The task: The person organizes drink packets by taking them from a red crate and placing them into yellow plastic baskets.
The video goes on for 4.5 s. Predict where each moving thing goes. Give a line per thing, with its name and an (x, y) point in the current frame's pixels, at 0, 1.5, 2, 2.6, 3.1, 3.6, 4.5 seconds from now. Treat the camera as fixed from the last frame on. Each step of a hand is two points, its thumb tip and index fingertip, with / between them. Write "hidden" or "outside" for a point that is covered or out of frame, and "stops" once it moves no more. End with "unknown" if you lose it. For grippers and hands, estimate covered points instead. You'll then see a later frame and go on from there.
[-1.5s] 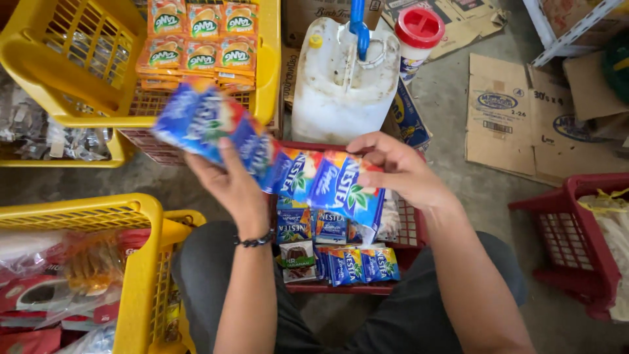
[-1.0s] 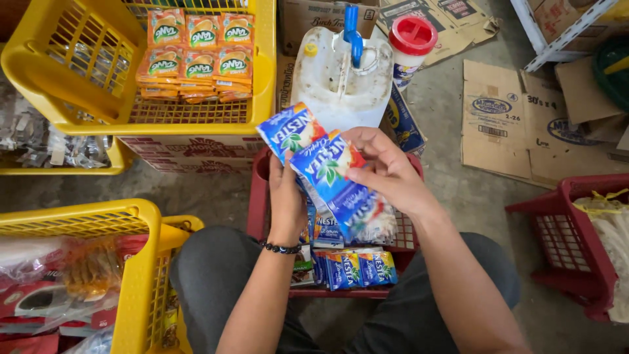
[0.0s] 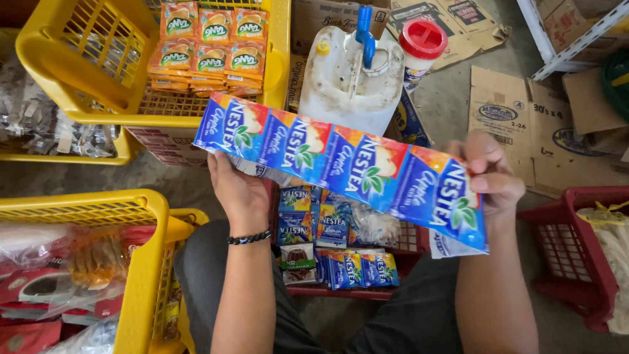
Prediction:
Nestea Apple sachet strip: (334, 162) (411, 183) (362, 187) (342, 168) (354, 166) (348, 160) (337, 161)
left hand: (216, 151)/(217, 134) (327, 165)/(331, 156) (291, 154)/(295, 144) (305, 152)/(297, 135) (327, 161)/(343, 153) (347, 165)/(341, 154) (310, 159)/(324, 138)
right hand: (477, 186)/(480, 177) (518, 186)/(533, 182) (473, 226)/(479, 214) (411, 186)/(411, 158) (376, 154)/(381, 130) (362, 156)/(358, 138) (379, 175)/(369, 156)

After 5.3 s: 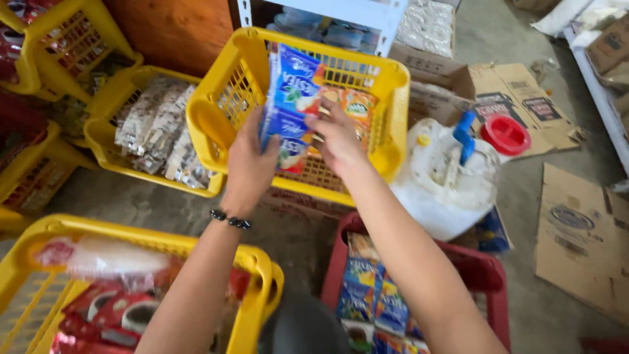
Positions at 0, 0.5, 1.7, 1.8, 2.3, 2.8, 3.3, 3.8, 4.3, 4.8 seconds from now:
Nestea Apple sachet strip: (293, 106) (269, 94) (270, 128) (272, 125) (270, 142) stops
Nestea Lemon sachet strip: (398, 345) (398, 345) (398, 345) (398, 345) (398, 345) (398, 345) outside (418, 346) (484, 267) (448, 303)
left hand: (278, 139)/(262, 107) (256, 128)/(247, 94) (274, 152)/(267, 129) (271, 150)/(265, 131) (323, 169)/(322, 156) (403, 322)/(400, 322) outside/(396, 350) (451, 340)/(445, 332) outside/(488, 322) (405, 276)/(413, 258)
right hand: (310, 118)/(315, 97) (278, 117)/(277, 104) (284, 132)/(277, 114) (291, 125)/(281, 112) (341, 256)/(335, 242) (432, 353)/(423, 342) outside/(408, 350) outside/(441, 342) (576, 338)/(582, 317) outside

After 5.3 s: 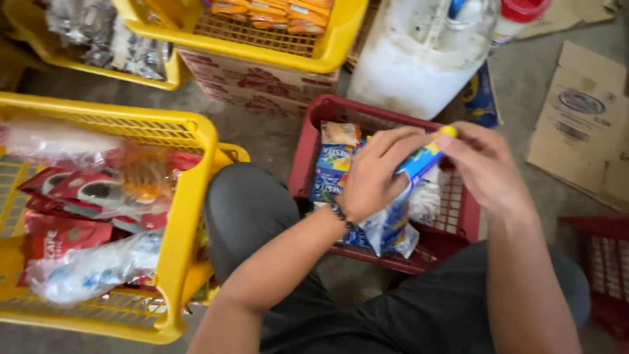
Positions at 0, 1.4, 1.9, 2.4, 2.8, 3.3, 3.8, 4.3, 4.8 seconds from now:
Nestea Lemon sachet strip: (413, 172) (419, 155) (459, 112) (399, 122) (402, 121) (416, 118) (332, 98) (282, 91) (379, 124)
left hand: (410, 171)/(429, 143) (404, 141)/(412, 118) (386, 109)/(393, 107) (373, 103)/(380, 93) (375, 111)/(383, 103) (400, 130)/(403, 117) (298, 76)/(299, 63) (199, 70)/(179, 62) (331, 83)/(328, 62)
right hand: (449, 142)/(437, 139) (432, 130)/(422, 130) (519, 115)/(507, 109) (408, 138)/(418, 133) (414, 127)/(413, 127) (436, 120)/(426, 129) (380, 186)/(371, 171) (429, 214)/(417, 200) (484, 182)/(482, 156)

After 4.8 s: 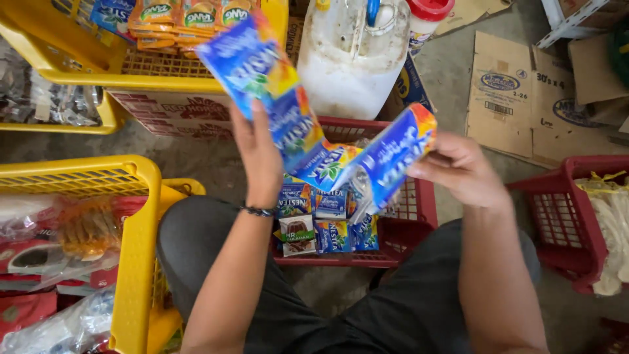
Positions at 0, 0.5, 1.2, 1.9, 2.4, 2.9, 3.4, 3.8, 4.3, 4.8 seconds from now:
Nestea Lemon sachet strip: (300, 138) (349, 117) (290, 109) (225, 124) (220, 131) (291, 141) (358, 147) (352, 152) (322, 141) (303, 59)
left hand: (255, 104)/(250, 85) (316, 133)/(313, 115) (305, 132)/(296, 120) (173, 106)/(175, 90) (132, 116)/(116, 108) (253, 111)/(251, 100) (322, 140)/(326, 131) (343, 150)/(337, 140) (306, 130)/(313, 128) (301, 47)/(297, 40)
right hand: (414, 172)/(407, 148) (367, 133)/(369, 112) (317, 116)/(331, 102) (337, 211)/(327, 204) (382, 186)/(369, 172) (417, 145)/(415, 116) (381, 116)/(386, 90) (372, 120)/(385, 93) (333, 142)/(328, 129) (324, 71)/(321, 51)

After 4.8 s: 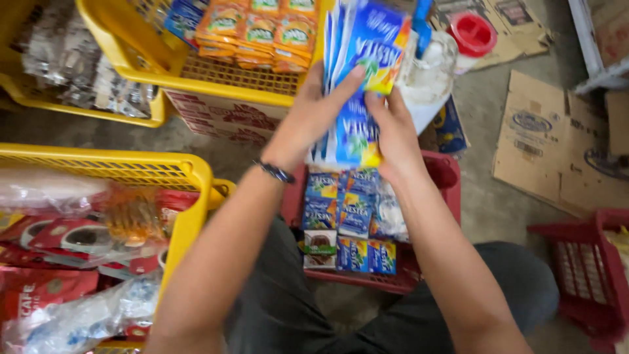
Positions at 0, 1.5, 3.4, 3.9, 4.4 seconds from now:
Nestea Lemon sachet strip: (362, 84) (203, 16) (224, 57) stops
Nestea Lemon sachet strip: (370, 257) (370, 257) (348, 245) stops
left hand: (358, 71)/(350, 63) (207, 48)/(214, 46) unknown
right hand: (371, 94)/(369, 75) (233, 30)/(240, 2) (351, 238)/(348, 233) stops

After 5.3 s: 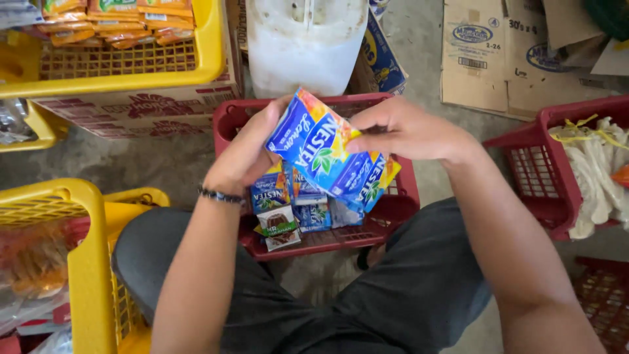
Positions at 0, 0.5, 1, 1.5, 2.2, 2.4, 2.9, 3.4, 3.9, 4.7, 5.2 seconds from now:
Nestea Lemon sachet strip: (332, 155) (304, 108) (342, 95) (350, 124) (319, 142) (334, 140) (367, 120) (269, 113) (274, 130) (275, 125) (277, 120)
left hand: (284, 108)/(310, 98) (254, 102)/(256, 82) (226, 106)/(216, 91) (358, 202)/(371, 210) (290, 120)/(314, 122) (290, 147)/(287, 152) (306, 139)/(310, 123) (189, 91)/(199, 78) (201, 100)/(225, 81) (237, 99)/(234, 83) (254, 104)/(244, 87)
right hand: (351, 157)/(337, 150) (345, 110)/(349, 111) (421, 57)/(415, 55) (391, 84)/(386, 73) (343, 132)/(332, 130) (362, 111)/(348, 100) (424, 83)/(408, 67) (348, 133)/(341, 115) (313, 146)/(304, 141) stops

